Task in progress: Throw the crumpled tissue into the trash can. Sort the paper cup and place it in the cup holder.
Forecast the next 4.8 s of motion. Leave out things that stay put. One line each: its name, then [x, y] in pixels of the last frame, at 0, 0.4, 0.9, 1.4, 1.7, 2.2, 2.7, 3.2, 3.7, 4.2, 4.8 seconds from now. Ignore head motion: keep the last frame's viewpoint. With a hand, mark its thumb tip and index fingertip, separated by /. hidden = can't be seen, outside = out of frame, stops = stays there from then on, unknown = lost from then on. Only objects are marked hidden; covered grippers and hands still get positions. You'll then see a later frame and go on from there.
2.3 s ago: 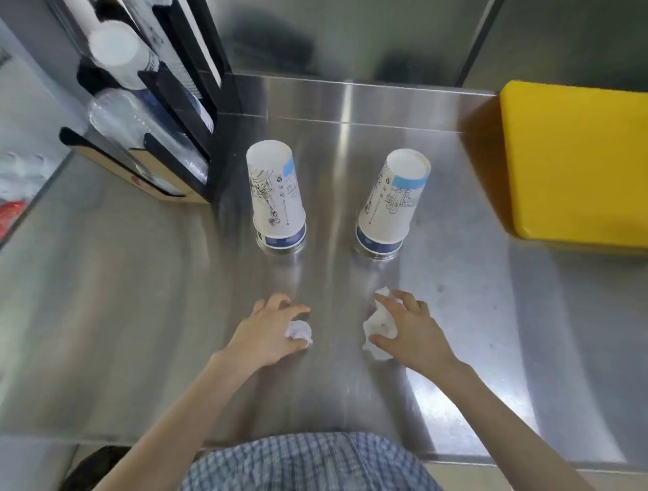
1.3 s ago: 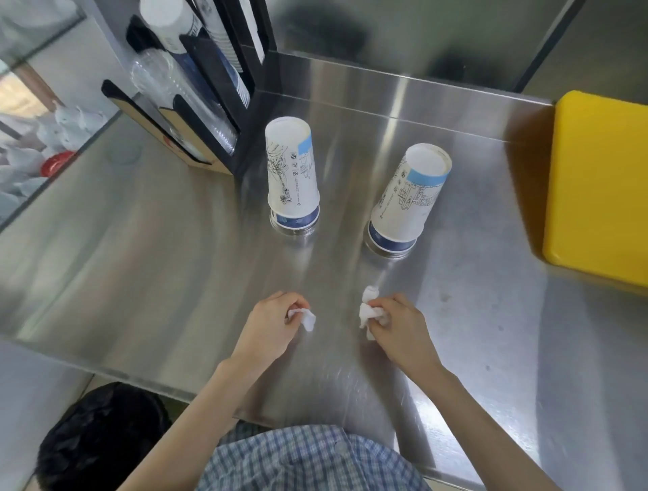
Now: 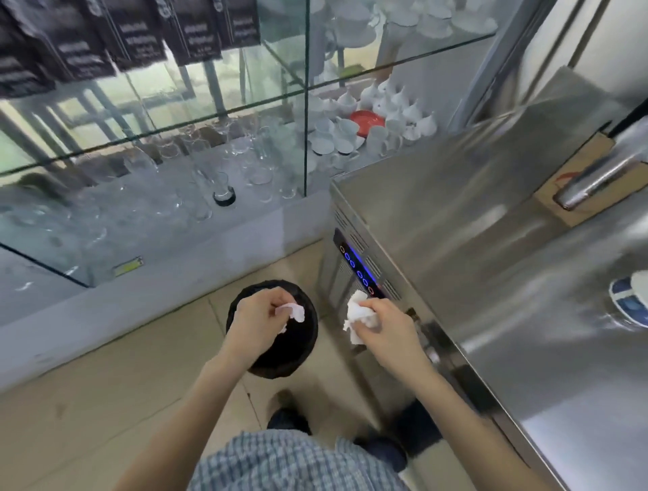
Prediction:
small crumpled white tissue: [294, 312] [239, 292] [246, 304] [261, 329] [266, 336] [265, 334] [265, 334] [265, 334] [265, 334] hidden hidden
larger crumpled white tissue: [358, 314] [288, 293] [279, 303] [280, 326] [282, 334] hidden hidden hidden hidden hidden hidden
left hand: [282, 305]/[294, 312] [241, 294]/[247, 299] [244, 305]/[251, 305] [259, 330]/[262, 331] [264, 337]/[267, 336] [267, 337]/[260, 324] [258, 300]/[242, 277] [233, 236]/[212, 199] [276, 187]/[257, 132] [415, 165]/[405, 106] outside
right hand: [353, 313]/[351, 300] [285, 290]/[284, 280] [280, 301]/[276, 296] [281, 324]/[279, 325] [280, 331]/[280, 331] [280, 340]/[281, 320] [271, 304]/[272, 272] [261, 244]/[271, 197] [309, 197]/[337, 140] [444, 182]/[489, 131] outside

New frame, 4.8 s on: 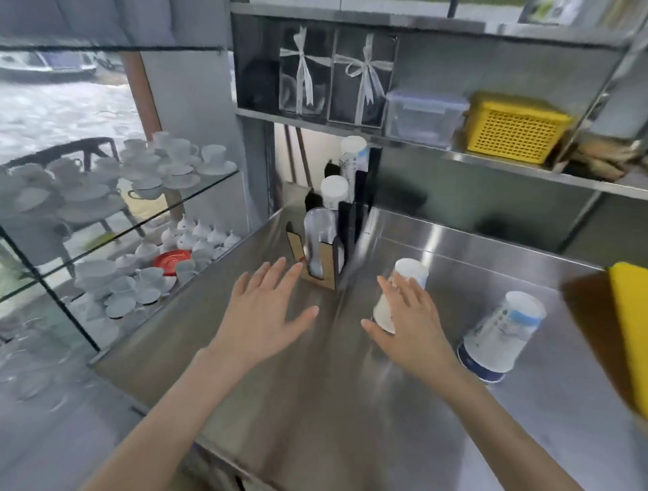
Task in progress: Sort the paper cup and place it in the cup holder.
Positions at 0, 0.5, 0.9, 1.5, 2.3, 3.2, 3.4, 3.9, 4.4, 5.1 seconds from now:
white paper cup with light blue band: [403, 286] [403, 286] [403, 294] [415, 269] [417, 334] [419, 372] [419, 380] stops
white paper cup with light blue band: [504, 332] [504, 332] [504, 332] [504, 332] [504, 332] [504, 332] [504, 332] [511, 327] [527, 299] [467, 309]
left hand: [322, 308]/[305, 256] [392, 282]/[375, 248] [397, 299]/[385, 270] [415, 277]/[407, 250] [418, 348]/[408, 311] [452, 361]/[437, 312] [485, 338]/[475, 291] [524, 326]/[521, 290] [539, 293]/[540, 267] [489, 300]/[491, 278]
right hand: [366, 312]/[384, 267] [425, 303]/[438, 271] [412, 292]/[430, 266] [418, 266]/[435, 242] [423, 340]/[439, 307] [477, 376]/[483, 351] [518, 371]/[531, 351] [503, 347]/[528, 327] [519, 315]/[545, 294] [470, 330]/[482, 303]

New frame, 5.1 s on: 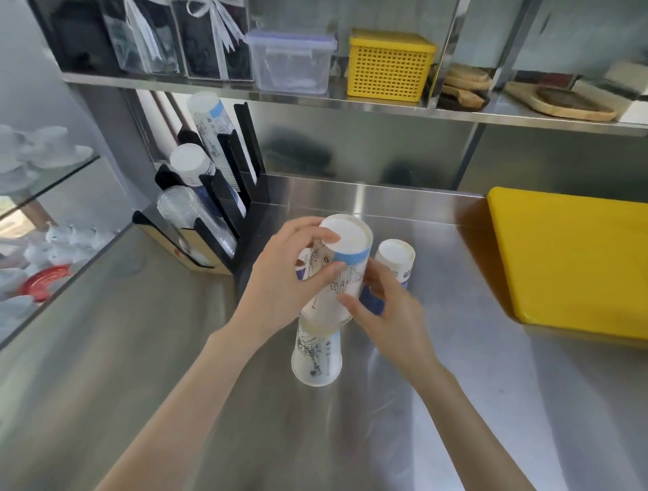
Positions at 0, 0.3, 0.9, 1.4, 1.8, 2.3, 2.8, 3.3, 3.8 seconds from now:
white paper cup with light blue band: [336, 273] [317, 327] [287, 335] stops
navy and white paper cup: [302, 265] [302, 265] [302, 265] [292, 266] [293, 260] [294, 236] [345, 230] [384, 335] [385, 350]
left hand: [342, 263]/[341, 238] [315, 318]/[314, 298] [281, 320]/[274, 293] [283, 289]/[265, 260] [290, 279]/[277, 255] [295, 254]/[277, 225] [342, 257]/[320, 213] [383, 362]/[366, 319] [382, 376]/[367, 330]
right hand: [340, 296]/[351, 263] [319, 344]/[328, 308] [296, 348]/[302, 316] [288, 269]/[306, 231] [285, 253]/[299, 220] [285, 228]/[304, 190] [335, 227]/[363, 170] [379, 333]/[403, 289] [383, 347]/[403, 306]

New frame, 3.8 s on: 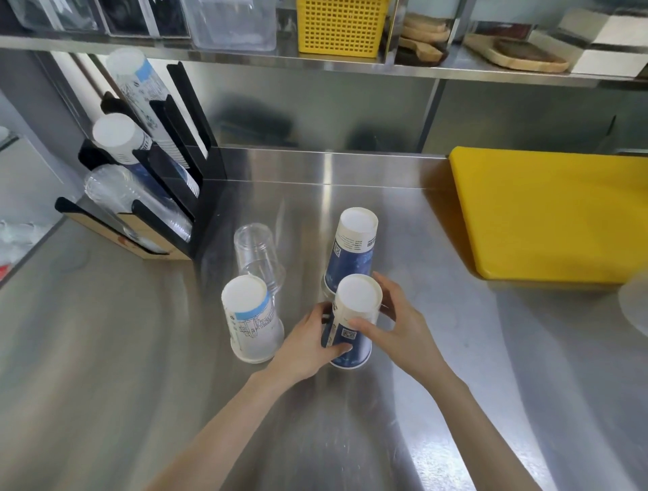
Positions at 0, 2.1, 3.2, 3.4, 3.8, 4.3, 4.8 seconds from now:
navy and white paper cup: [353, 320] [348, 333] [348, 333] [348, 333] [348, 333] hidden hidden
navy and white paper cup: [352, 248] [356, 202] [377, 187] [377, 216] [358, 285] [354, 320] [354, 321]
left hand: [352, 347]/[335, 303] [363, 181]/[344, 150] [391, 157]/[362, 106] [392, 186]/[367, 134] [374, 275]/[354, 223] [365, 318]/[353, 272] [326, 259]/[326, 245]
right hand: [349, 319]/[366, 276] [334, 283]/[343, 251] [367, 204]/[396, 146] [368, 234]/[396, 176] [351, 304]/[370, 256] [350, 338]/[369, 296] [392, 281]/[394, 255]

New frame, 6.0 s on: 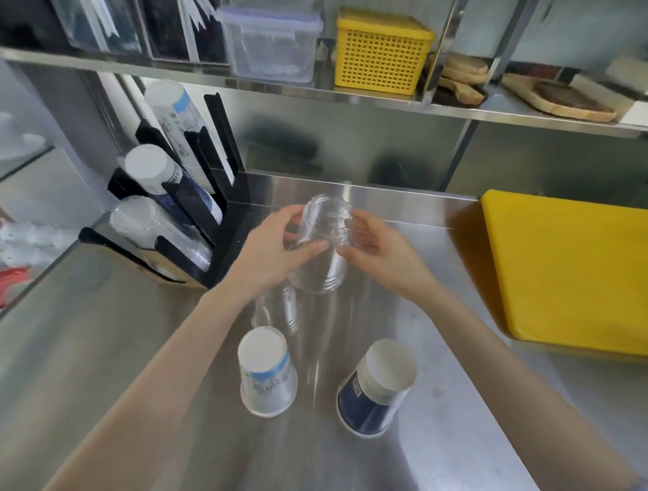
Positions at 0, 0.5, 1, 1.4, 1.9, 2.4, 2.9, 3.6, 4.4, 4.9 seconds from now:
clear plastic cup: [321, 243] [245, 249] [254, 276] [260, 276] [265, 275] [255, 239] [128, 220] [51, 172] [121, 216] [124, 220]
left hand: [329, 240]/[312, 203] [269, 259]/[257, 229] [270, 290]/[263, 263] [271, 319]/[245, 278] [281, 314]/[266, 288] [270, 281]/[248, 237] [179, 264]/[149, 208] [102, 222]/[90, 173] [129, 239]/[125, 204] [116, 223]/[114, 186]
right hand: [336, 248]/[339, 212] [284, 262]/[284, 230] [289, 300]/[281, 261] [285, 302]/[290, 244] [273, 290]/[268, 247] [260, 255]/[259, 174] [134, 240]/[126, 119] [50, 190]/[59, 98] [114, 236]/[130, 172] [136, 238]/[141, 196]

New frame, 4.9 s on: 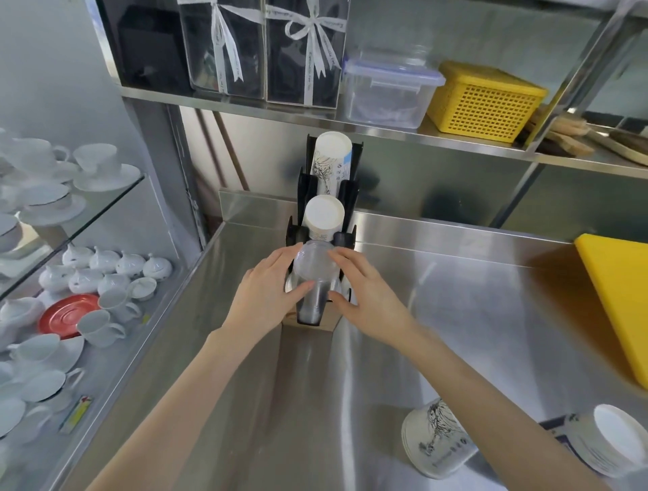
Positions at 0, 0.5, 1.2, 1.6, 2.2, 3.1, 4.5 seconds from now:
white paper cup with light blue band: [441, 437] [441, 437] [441, 437] [448, 426] [450, 415] [403, 253] [333, 144]
left hand: [314, 277]/[305, 238] [349, 319]/[333, 255] [452, 448]/[426, 358] [467, 484]/[434, 393] [461, 464]/[433, 399] [392, 306]/[362, 236] [332, 164]/[321, 139]
right hand: [328, 291]/[328, 247] [368, 331]/[379, 271] [471, 452]/[497, 369] [461, 472]/[463, 395] [467, 452]/[467, 395] [408, 297]/[432, 220] [331, 160]/[344, 110]

